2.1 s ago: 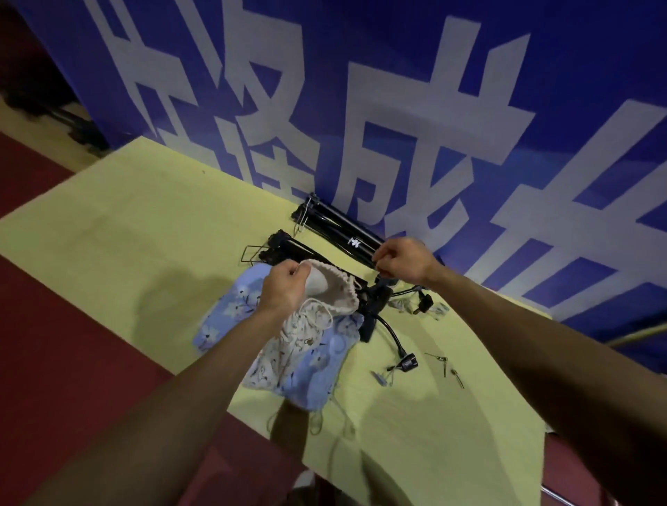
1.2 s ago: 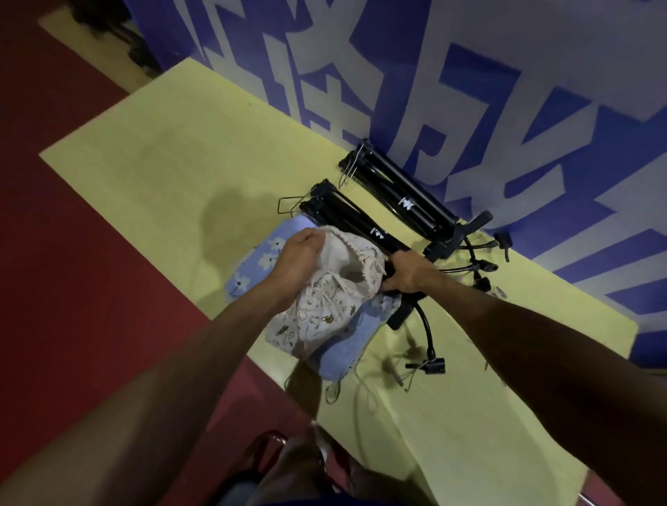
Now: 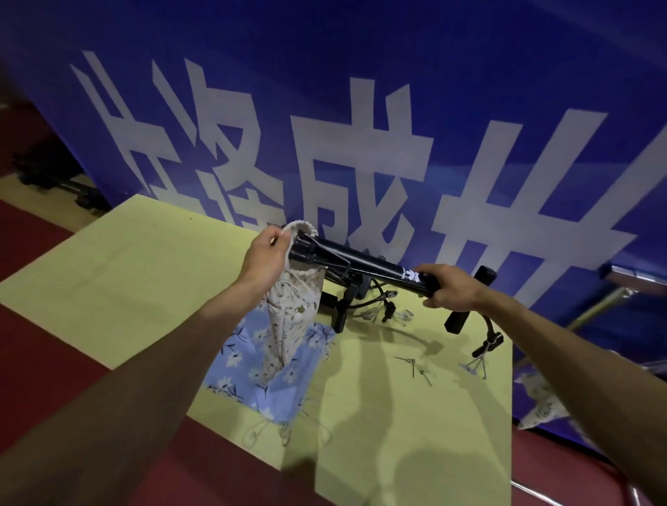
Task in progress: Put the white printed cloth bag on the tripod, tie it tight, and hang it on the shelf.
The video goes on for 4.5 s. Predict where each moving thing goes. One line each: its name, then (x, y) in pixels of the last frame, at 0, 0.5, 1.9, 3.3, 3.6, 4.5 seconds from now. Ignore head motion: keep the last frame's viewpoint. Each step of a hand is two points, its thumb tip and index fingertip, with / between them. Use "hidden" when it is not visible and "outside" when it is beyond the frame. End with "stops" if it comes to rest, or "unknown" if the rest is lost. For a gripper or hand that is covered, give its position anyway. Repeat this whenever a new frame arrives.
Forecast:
white cartoon-print drawstring bag: (292, 297) (289, 291) (307, 352) (308, 353) (308, 350) (315, 261)
black tripod-like hand pump: (375, 268) (381, 287) (373, 356) (374, 355) (359, 322) (349, 191)
left hand: (287, 229)/(290, 246) (343, 250)/(344, 261) (353, 322)/(357, 329) (356, 322)/(355, 327) (342, 294)/(342, 298) (379, 207)/(371, 192)
right hand: (424, 302)/(411, 277) (420, 302)/(410, 293) (378, 367)/(383, 374) (373, 329)/(366, 330) (348, 293)/(352, 299) (321, 125)/(321, 134)

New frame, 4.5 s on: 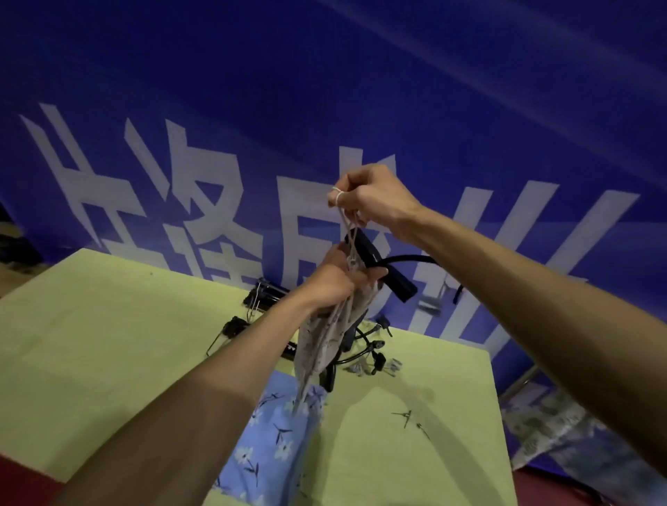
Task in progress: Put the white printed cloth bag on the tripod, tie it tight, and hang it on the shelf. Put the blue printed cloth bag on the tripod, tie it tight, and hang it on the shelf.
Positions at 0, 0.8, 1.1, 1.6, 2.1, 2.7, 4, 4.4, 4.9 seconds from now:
white cartoon-print drawstring bag: (328, 329) (371, 343) (451, 358) outside outside outside outside outside hidden
black tripod-like hand pump: (370, 261) (432, 296) (523, 334) outside outside outside outside hidden hidden
left hand: (386, 269)/(375, 255) (437, 303)/(415, 300) (492, 294)/(492, 270) outside outside outside (623, 320)/(634, 316) (408, 316)/(414, 310) (320, 395)/(320, 397)
right hand: (333, 197)/(334, 205) (426, 237)/(421, 242) (492, 255)/(496, 259) outside outside outside (649, 331)/(633, 326) (446, 317)/(440, 315) (372, 354)/(366, 356)

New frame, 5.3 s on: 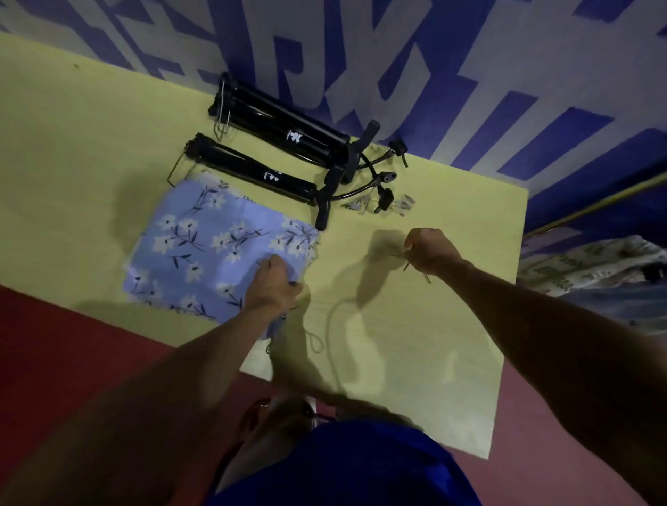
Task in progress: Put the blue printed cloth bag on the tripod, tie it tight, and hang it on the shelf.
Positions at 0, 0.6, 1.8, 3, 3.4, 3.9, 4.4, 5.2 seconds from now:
blue floral drawstring bag: (214, 254) (216, 260) (262, 251) (267, 257) (259, 247) (237, 211) (280, 224) (272, 214)
black tripod-like hand pump: (261, 174) (261, 174) (261, 174) (254, 169) (258, 129) (302, 27) (376, 85) (386, 150)
small metal inflation needle: (404, 256) (394, 241) hidden hidden hidden hidden hidden hidden
left hand: (298, 284)/(281, 268) (278, 272)/(275, 276) (136, 172)/(145, 175) (206, 163)/(202, 184) (179, 164)/(166, 173) (129, 120)/(152, 120) (247, 155)/(262, 163) (238, 135)/(258, 144)
right hand: (411, 253)/(408, 250) (399, 249)/(392, 240) (194, 222)/(185, 217) (284, 193)/(292, 173) (287, 166)/(296, 147) (331, 126)/(325, 89) (368, 167)/(381, 161) (428, 203)/(433, 184)

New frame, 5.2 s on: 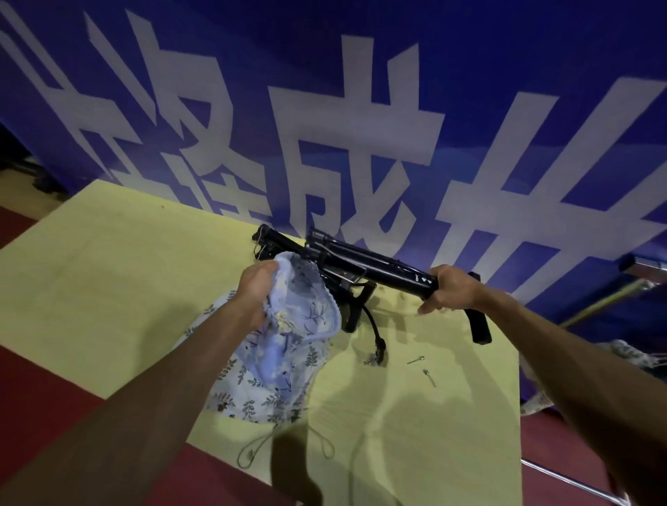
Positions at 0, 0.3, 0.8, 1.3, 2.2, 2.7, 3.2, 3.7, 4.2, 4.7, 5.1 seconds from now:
blue floral drawstring bag: (292, 318) (295, 328) (300, 351) (304, 369) (282, 315) (258, 317) (306, 332) (482, 329) outside outside outside
black tripod-like hand pump: (384, 271) (362, 297) (379, 312) (387, 352) (314, 254) (279, 192) (360, 251) (661, 303) outside outside outside
left hand: (278, 262)/(290, 267) (292, 253)/(304, 259) (322, 263)/(328, 269) (296, 287)/(310, 282) (275, 211)/(286, 215) (301, 167)/(311, 166) (360, 211)/(360, 222) (548, 257)/(527, 235) outside outside outside
right hand: (419, 311)/(421, 297) (411, 321)/(410, 306) (337, 325)/(332, 317) (361, 345)/(340, 347) (261, 183)/(278, 208) (251, 97)/(250, 126) (339, 90)/(332, 111) outside outside outside outside

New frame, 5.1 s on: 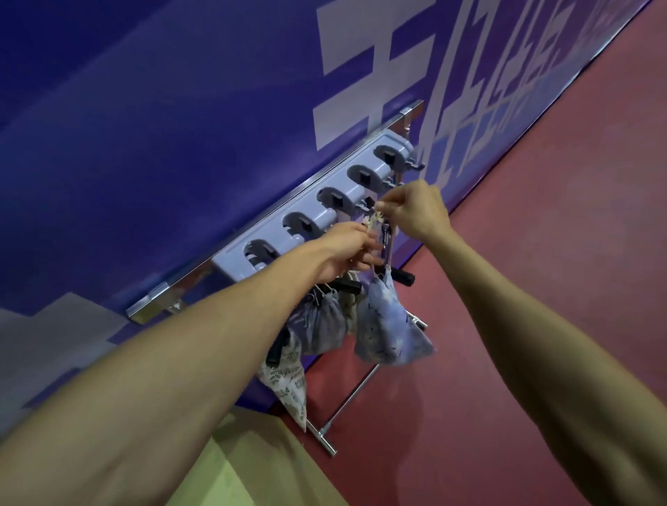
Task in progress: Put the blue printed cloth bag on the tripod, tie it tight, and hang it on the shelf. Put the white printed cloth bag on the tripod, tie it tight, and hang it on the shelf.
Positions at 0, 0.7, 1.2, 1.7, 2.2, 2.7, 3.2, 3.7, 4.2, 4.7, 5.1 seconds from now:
blue floral drawstring bag: (388, 323) (379, 304) (364, 344) (364, 344) hidden hidden hidden hidden hidden hidden hidden
black tripod-like hand pump: (394, 274) (376, 264) (342, 333) (257, 505) hidden hidden hidden hidden hidden hidden hidden
left hand: (370, 245)/(379, 238) (353, 239)/(361, 224) (189, 289)/(192, 268) outside outside outside outside outside outside outside outside
right hand: (375, 202)/(378, 205) (373, 206)/(368, 215) (238, 261)/(233, 250) outside outside outside outside outside outside outside outside

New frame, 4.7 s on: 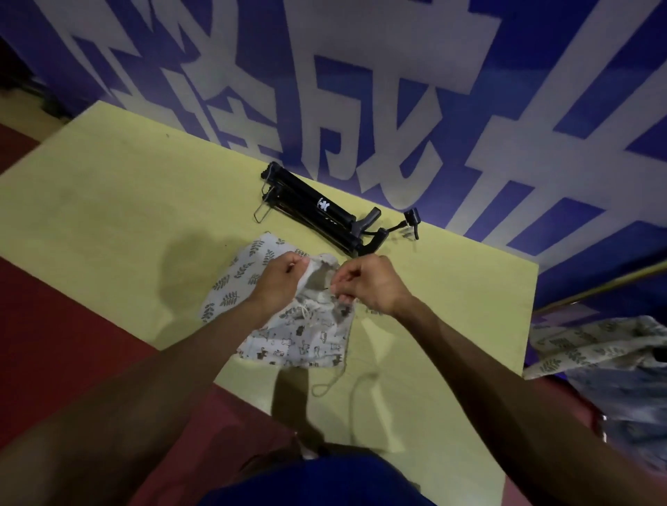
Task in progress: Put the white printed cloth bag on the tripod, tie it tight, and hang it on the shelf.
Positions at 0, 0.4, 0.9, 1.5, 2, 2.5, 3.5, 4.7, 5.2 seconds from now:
white leaf-print drawstring bag: (266, 282) (284, 274) (298, 274) (294, 289) (296, 272) (296, 267) (285, 273) (272, 306) (280, 318)
black tripod-like hand pump: (313, 217) (313, 217) (313, 217) (305, 216) (320, 176) (358, 233) (350, 250) (343, 293) (346, 287)
left hand: (306, 258)/(306, 273) (270, 230)/(280, 241) (264, 232)/(260, 240) (274, 227)/(280, 233) (271, 231)/(275, 230) (265, 226)/(273, 227) (338, 210)/(345, 217) (313, 268)/(316, 272) (316, 267)/(315, 272)
right hand: (332, 289)/(334, 287) (277, 268)/(278, 259) (339, 222)/(344, 216) (336, 245)/(341, 230) (349, 233)/(352, 204) (411, 272)/(404, 247) (350, 275)/(347, 260) (364, 283)/(368, 289) (358, 256)/(350, 251)

